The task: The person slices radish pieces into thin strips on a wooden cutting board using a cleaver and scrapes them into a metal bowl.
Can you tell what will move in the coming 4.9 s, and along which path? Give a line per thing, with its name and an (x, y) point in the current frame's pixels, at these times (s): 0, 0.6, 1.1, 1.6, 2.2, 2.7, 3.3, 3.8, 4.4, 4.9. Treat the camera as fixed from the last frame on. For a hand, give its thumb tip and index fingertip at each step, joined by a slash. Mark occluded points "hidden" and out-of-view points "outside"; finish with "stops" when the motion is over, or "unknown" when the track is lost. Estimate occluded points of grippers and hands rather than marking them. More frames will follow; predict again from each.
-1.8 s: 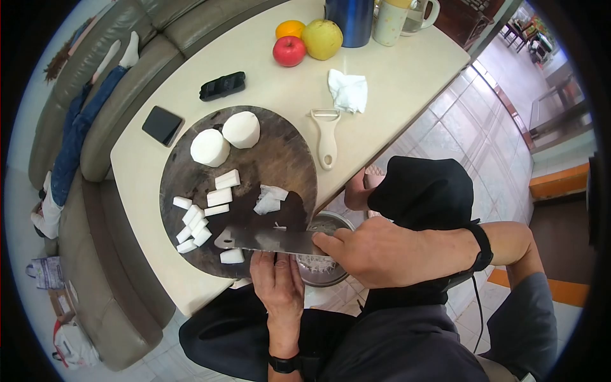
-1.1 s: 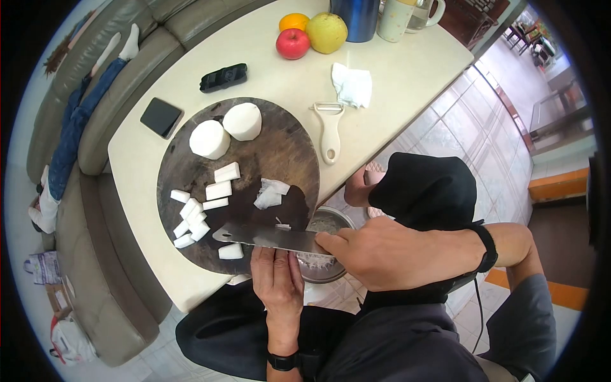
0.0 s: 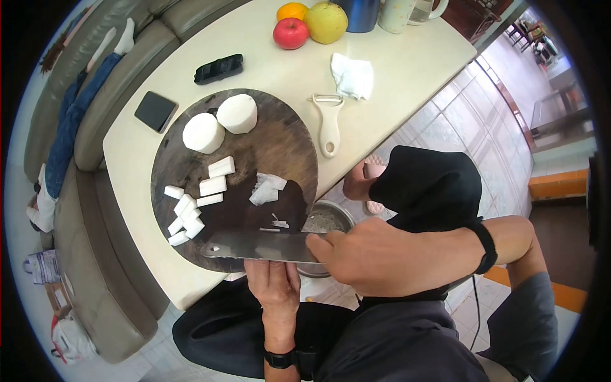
steel cleaver: (264, 246) (277, 243) (273, 208) (303, 165) (311, 175) (318, 175) (316, 159) (310, 161) (285, 239) (266, 238)
first bunch of thin radish strips: (280, 224) (280, 224) (277, 230) (300, 221) (326, 249) hidden hidden hidden hidden hidden
thin radish slice: (264, 194) (264, 194) hidden hidden hidden hidden (266, 198) (271, 227) hidden hidden
left hand: (285, 251)/(281, 241) (284, 252)/(279, 243) (284, 252)/(277, 242) (295, 248)/(280, 218) (298, 260)/(301, 255) (314, 263)/(315, 259) (266, 207)/(257, 195) (259, 234)/(261, 225) (276, 257)/(273, 241) (275, 255)/(273, 242)
right hand: (351, 270)/(338, 250) (367, 264)/(356, 249) (348, 235)/(346, 232) (369, 210)/(378, 221) (377, 217)/(380, 228) (381, 215)/(380, 224) (381, 207)/(390, 216) (379, 210)/(381, 213) (372, 263)/(353, 233) (355, 266)/(335, 237)

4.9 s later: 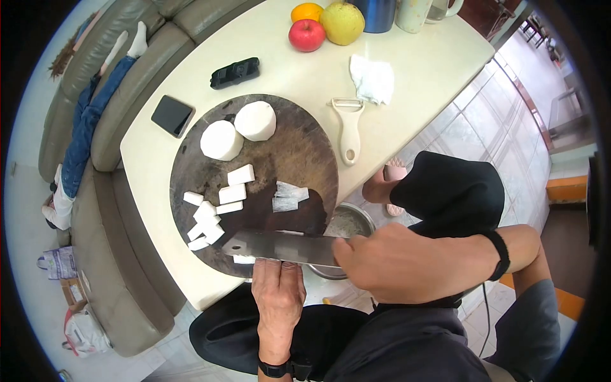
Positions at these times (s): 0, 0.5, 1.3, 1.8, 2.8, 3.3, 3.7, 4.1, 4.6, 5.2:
steel cleaver: (284, 248) (294, 252) (285, 250) (289, 252) (280, 245) (290, 255) (277, 251) (290, 256) (293, 231) (323, 220)
second bunch of thin radish strips: hidden (287, 237) (287, 237) (287, 237) (287, 237) (287, 237) (287, 237) (287, 237) (284, 252) (313, 259)
left hand: (294, 263)/(292, 250) (293, 262)/(292, 250) (293, 262)/(290, 253) (293, 263)/(290, 253) (293, 262)/(287, 249) (293, 265)/(289, 253) (291, 264)/(287, 252) (293, 264)/(289, 256) (287, 266)/(278, 250) (306, 266)/(300, 252)
right hand: (371, 277)/(353, 248) (379, 279)/(369, 256) (371, 280)/(360, 259) (375, 281)/(366, 262) (364, 277)/(353, 259) (378, 278)/(371, 264) (360, 278)/(351, 263) (377, 278)/(373, 263) (367, 255)/(369, 254) (408, 253)/(414, 259)

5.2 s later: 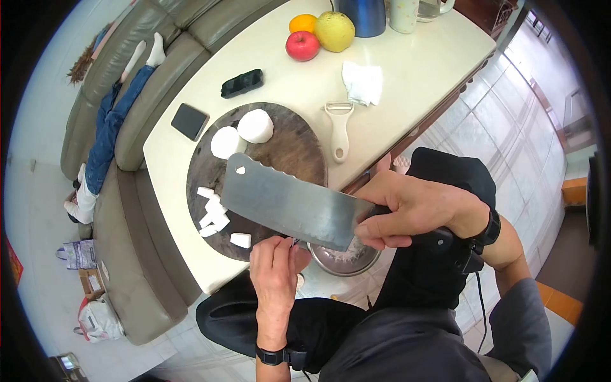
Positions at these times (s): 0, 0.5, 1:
steel cleaver: (291, 203) (296, 206) (308, 205)
left hand: (297, 252)/(289, 238) (291, 253)/(291, 249) (318, 256)/(309, 247)
right hand: (368, 236)/(377, 243) (374, 237)/(390, 244) (380, 236)/(393, 243)

